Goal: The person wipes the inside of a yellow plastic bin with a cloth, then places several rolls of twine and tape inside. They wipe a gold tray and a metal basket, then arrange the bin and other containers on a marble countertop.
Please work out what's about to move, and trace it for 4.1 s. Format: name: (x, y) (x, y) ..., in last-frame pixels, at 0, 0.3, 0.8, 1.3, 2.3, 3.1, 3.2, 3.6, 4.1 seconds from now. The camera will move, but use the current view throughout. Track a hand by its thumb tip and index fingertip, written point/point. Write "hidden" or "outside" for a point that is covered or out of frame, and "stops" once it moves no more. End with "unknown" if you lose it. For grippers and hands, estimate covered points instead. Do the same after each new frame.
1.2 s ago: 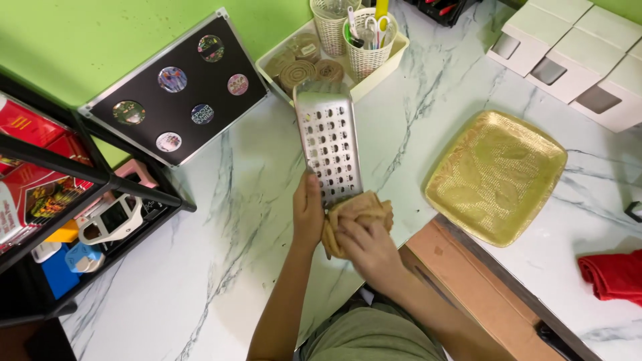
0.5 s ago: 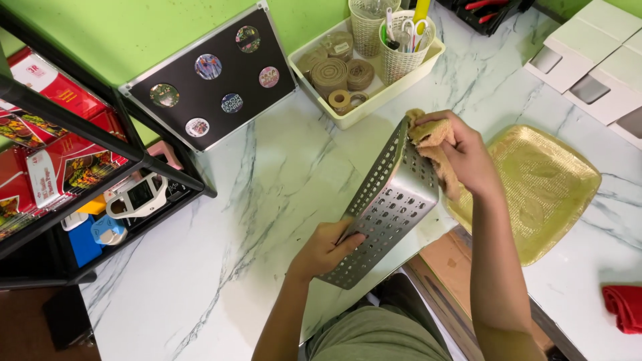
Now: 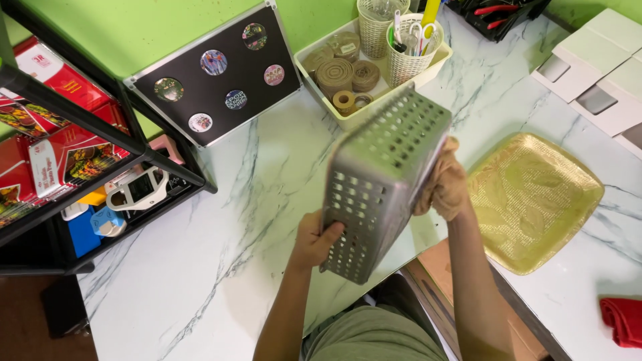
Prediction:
gray perforated metal basket: (381, 183) (340, 165) (346, 162) (432, 200) (423, 196) (273, 148) (268, 143) (253, 131) (270, 127)
tan cloth: (444, 180) (436, 192) (387, 211) (499, 197) (560, 272) stops
left hand: (343, 227)/(349, 222) (309, 181)/(316, 169) (315, 173)/(322, 161) (393, 223)/(399, 218) (413, 241)/(424, 236) (296, 184)/(300, 178) (295, 179)/(297, 173) (283, 165)/(287, 153) (336, 197)/(337, 189)
right hand: (430, 162)/(428, 156) (417, 195)/(417, 194) (391, 220)/(388, 204) (512, 195)/(524, 180) (468, 226)/(486, 218) (335, 152)/(335, 145) (332, 145)/(331, 137) (318, 141)/(318, 129) (368, 179)/(369, 162)

